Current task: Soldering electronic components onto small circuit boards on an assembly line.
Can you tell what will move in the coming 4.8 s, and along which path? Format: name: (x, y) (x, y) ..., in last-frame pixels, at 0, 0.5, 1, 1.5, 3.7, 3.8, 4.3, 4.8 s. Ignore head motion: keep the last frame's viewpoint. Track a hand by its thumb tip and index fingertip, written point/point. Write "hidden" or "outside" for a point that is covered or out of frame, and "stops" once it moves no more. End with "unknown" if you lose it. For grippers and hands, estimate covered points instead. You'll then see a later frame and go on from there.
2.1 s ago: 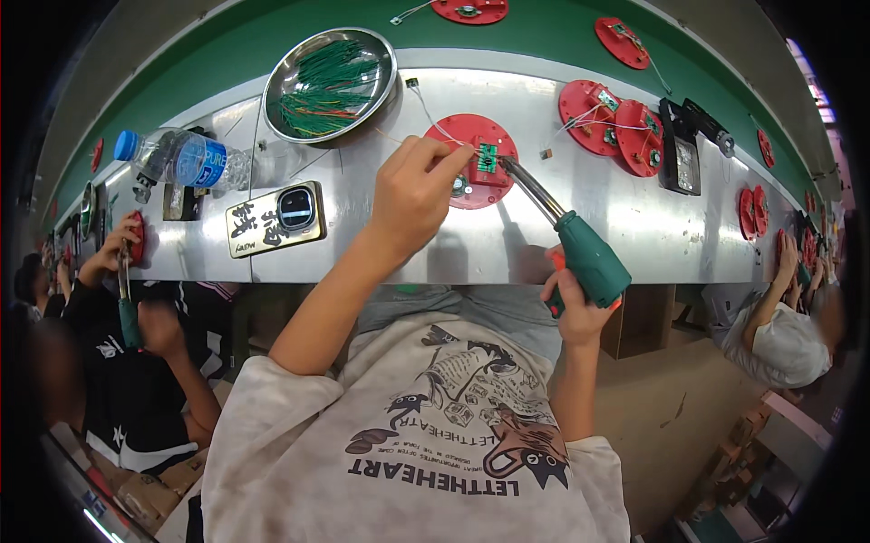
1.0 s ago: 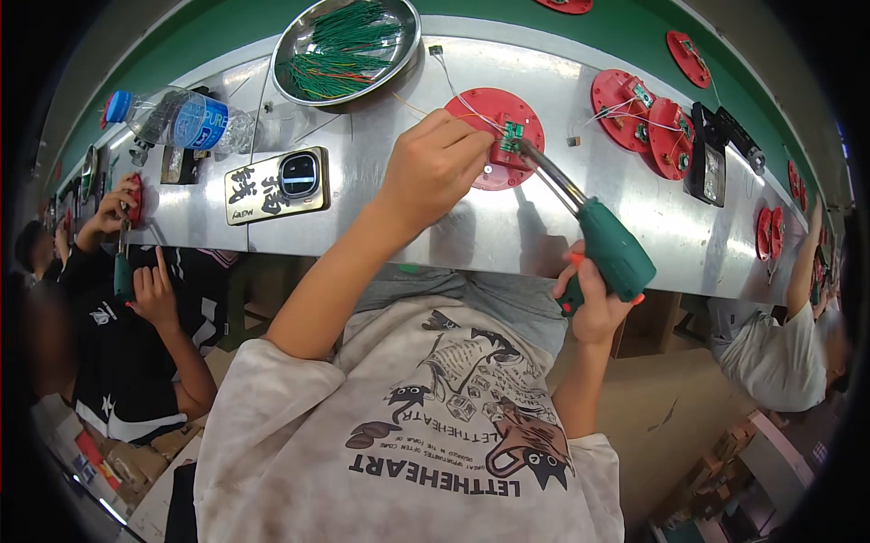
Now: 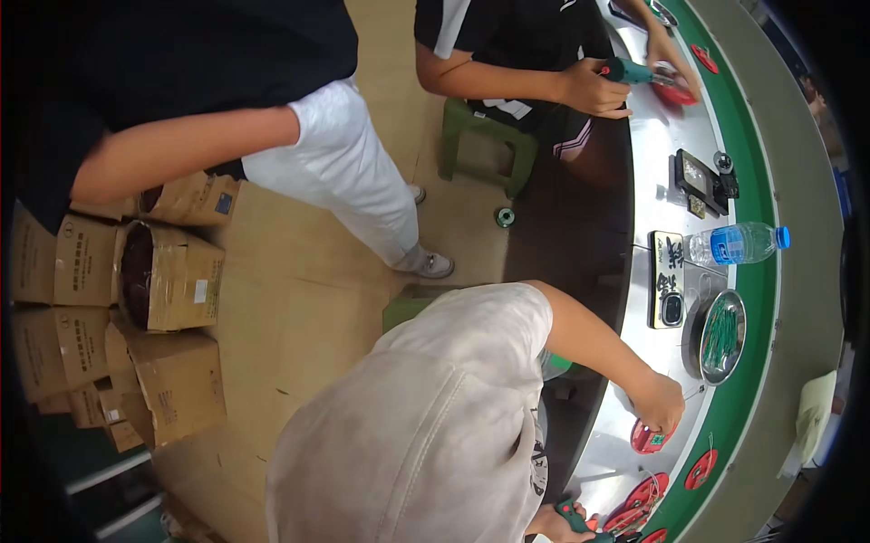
green soldering gun: (587, 527) (579, 522) outside outside outside outside outside (580, 533)
red disc with circuit board: (651, 432) (655, 430) (689, 510) (741, 492) stops
red disc with circuit board: (701, 470) (701, 470) (701, 470) (674, 507) (659, 432) stops
left hand: (652, 430)/(654, 423) (650, 431)/(652, 423) (652, 451)/(673, 457) (666, 509)/(676, 497) (698, 405)/(698, 400) (716, 370)/(717, 368) (730, 352)/(732, 349) (667, 432)/(670, 431)
right hand: (596, 537)/(600, 518) (589, 540)/(597, 520) outside outside outside/(567, 542) outside/(568, 542) outside/(571, 541) (580, 523)/(589, 514)

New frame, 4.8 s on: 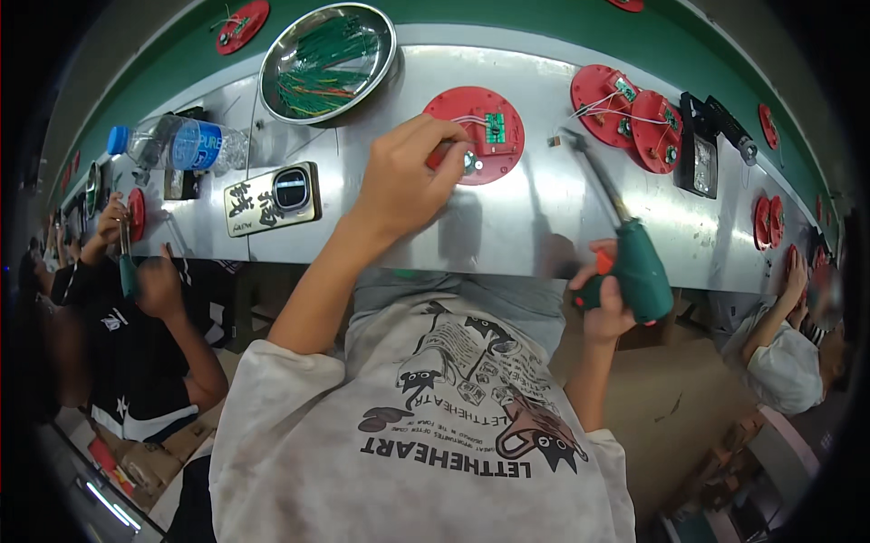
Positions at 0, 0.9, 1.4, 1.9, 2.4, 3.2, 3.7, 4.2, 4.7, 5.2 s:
green soldering gun: (638, 266) (599, 222) (610, 232) (599, 234) (591, 233) (630, 231) (662, 208) (663, 242) (693, 269) (686, 254)
red disc with circuit board: (474, 134) (470, 135) (466, 137) (465, 135) (467, 136) (468, 134) (473, 134) (469, 141) (504, 100) outside
red disc with circuit board: (242, 26) (242, 26) (242, 26) (242, 26) (242, 26) (242, 26) (242, 26) (242, 26) (242, 26) outside
left hand: (457, 143)/(458, 135) (466, 141)/(465, 134) (465, 142)/(463, 137) (464, 143)/(471, 133) (467, 143)/(473, 134) (467, 150)/(472, 139) (489, 139)/(483, 119) (402, 110)/(409, 86) (518, 129)/(515, 81) (456, 13)/outside
right hand: (613, 279)/(613, 238) (571, 242)/(570, 211) (586, 248)/(588, 208) (572, 251)/(577, 211) (563, 248)/(564, 221) (610, 244)/(600, 217) (651, 212)/(622, 200) (653, 246)/(627, 228) (681, 268)/(660, 241) (675, 256)/(655, 235)

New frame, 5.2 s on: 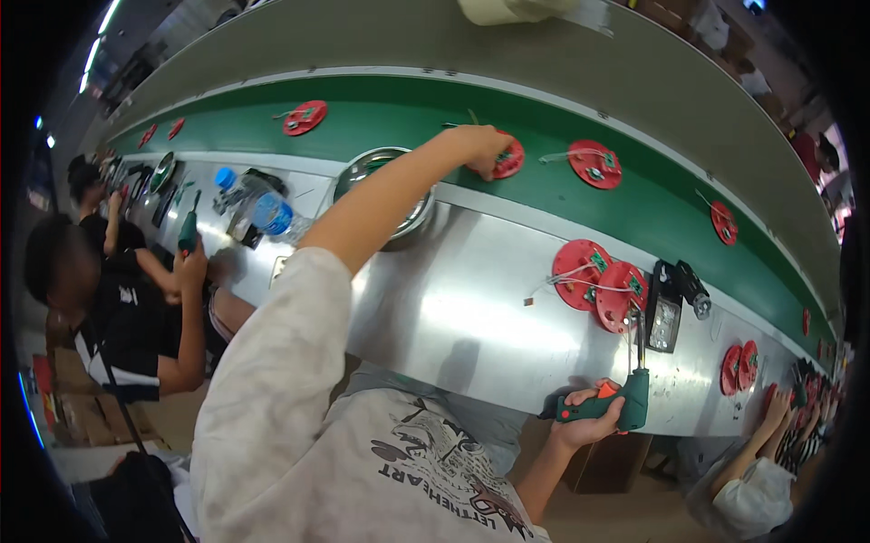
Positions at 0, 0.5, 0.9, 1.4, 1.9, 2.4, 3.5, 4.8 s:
green soldering gun: (633, 399) (634, 400) (633, 399) (631, 402) (634, 398) (556, 380) (552, 372) (540, 379)
red disc with circuit board: (498, 155) (473, 278) (466, 279) stops
left hand: (488, 180)/(502, 151) (482, 307)/(486, 267) (397, 218)/(408, 208) (411, 199)/(414, 196) (402, 183)/(405, 176) (460, 284)/(459, 280) (464, 285)/(467, 278) (464, 287)/(470, 281)
right hand: (622, 401)/(607, 383) (624, 402)/(608, 383) (623, 398)/(604, 384) (623, 401)/(603, 385) (624, 397)/(605, 381) (532, 390)/(544, 364) (530, 379)/(536, 357) (515, 388)/(523, 364)

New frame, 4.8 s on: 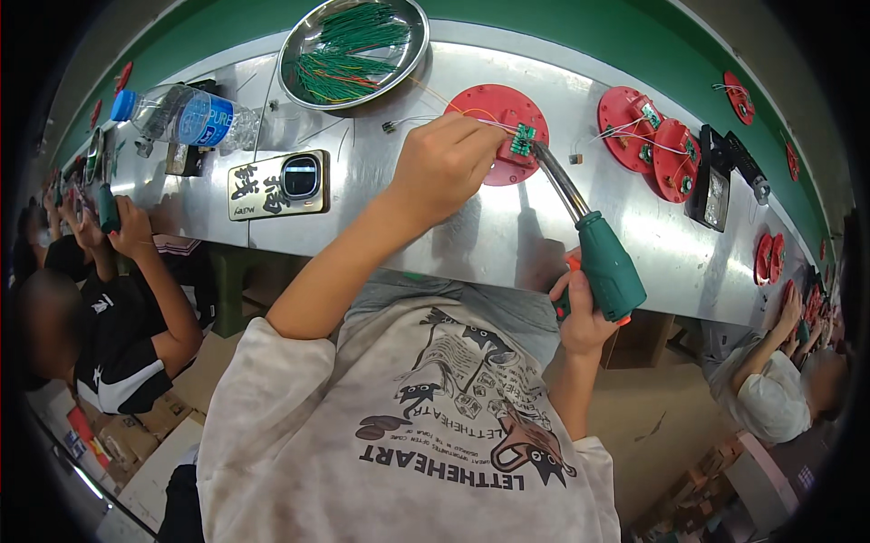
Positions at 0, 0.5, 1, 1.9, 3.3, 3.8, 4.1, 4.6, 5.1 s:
green soldering gun: (606, 263) (600, 257) (655, 273) (678, 265) (675, 295) (676, 293) (682, 284) (675, 276) (675, 285)
red disc with circuit board: (498, 134) (495, 134) (493, 137) (482, 147) (713, 32) stops
red disc with circuit board: outside outside outside outside outside (538, 106) (492, 141) stops
left hand: (493, 146)/(500, 137) (494, 148)/(501, 138) (491, 150)/(501, 139) (507, 149)/(512, 137) (555, 2)/outside (539, 78)/(533, 78) (493, 111)/(487, 94) (391, 47)/(396, 34) (382, 29)/(382, 29)
right hand: (576, 276)/(583, 244) (570, 270)/(571, 244) (628, 274)/(635, 242) (671, 258)/(646, 238) (668, 293)/(651, 266) (670, 289)/(649, 263) (675, 282)/(652, 255) (670, 277)/(647, 256) (667, 287)/(646, 261)

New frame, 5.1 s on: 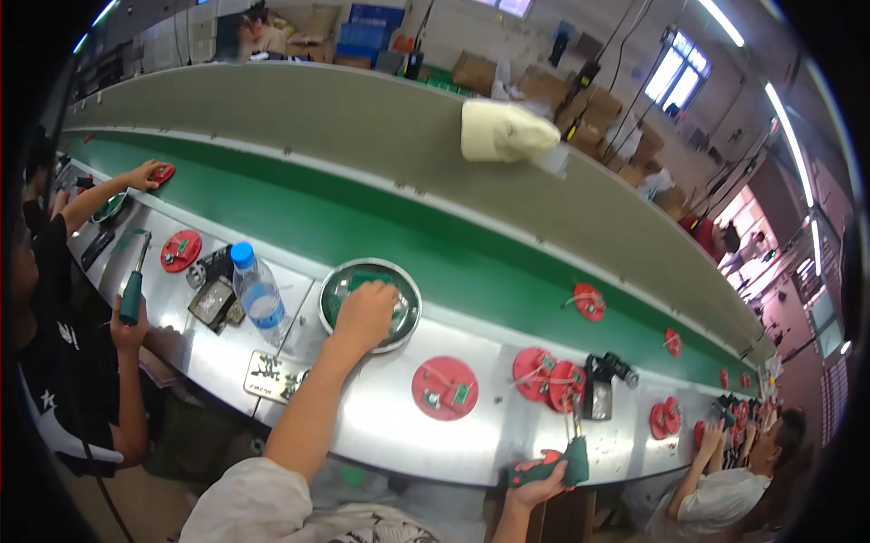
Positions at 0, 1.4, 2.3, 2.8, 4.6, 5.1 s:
green soldering gun: (575, 460) (553, 464) (509, 464) (530, 466) (537, 466) (563, 470)
left hand: (393, 300)/(391, 298) (440, 356)/(439, 354) (442, 392)/(441, 388) (442, 392)/(441, 389) (446, 395)/(448, 390) (444, 393)/(448, 390)
right hand: (569, 463)/(551, 453) (524, 469)/(532, 451) (489, 473)/(490, 457) (509, 470)/(508, 453) (516, 470)/(517, 454) (548, 472)/(552, 457)

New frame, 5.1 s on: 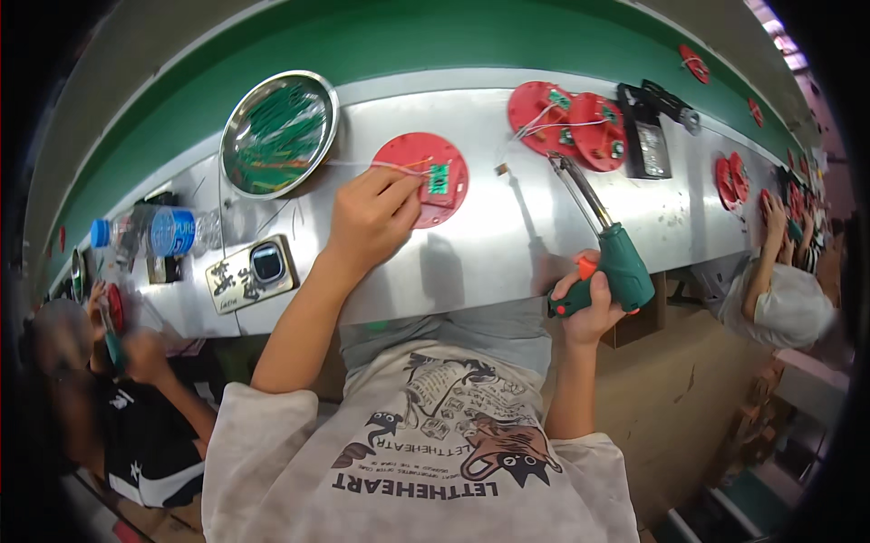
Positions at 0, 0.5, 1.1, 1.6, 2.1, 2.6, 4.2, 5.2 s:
green soldering gun: (623, 266) (663, 252) (663, 273) (673, 255) (675, 251) (672, 252) (668, 269) (673, 255)
red disc with circuit board: (420, 179) (422, 167) outside stops
red disc with circuit board: (598, 132) (598, 132) (598, 132) (598, 132) (598, 132) (598, 132) (598, 132) (409, 214)
left hand: (416, 191)/(417, 185) (416, 181)/(430, 142) (433, 347)/(429, 338) (389, 238)/(379, 234) (386, 221)/(378, 218) (369, 340)/(364, 323) (611, 200)/(599, 182) (404, 206)/(401, 202)
right hand: (601, 273)/(603, 244) (649, 250)/(635, 235) (652, 271)/(631, 246) (667, 250)/(645, 231) (667, 250)/(643, 233) (661, 249)/(637, 230) (660, 261)/(642, 236) (668, 250)/(646, 230)

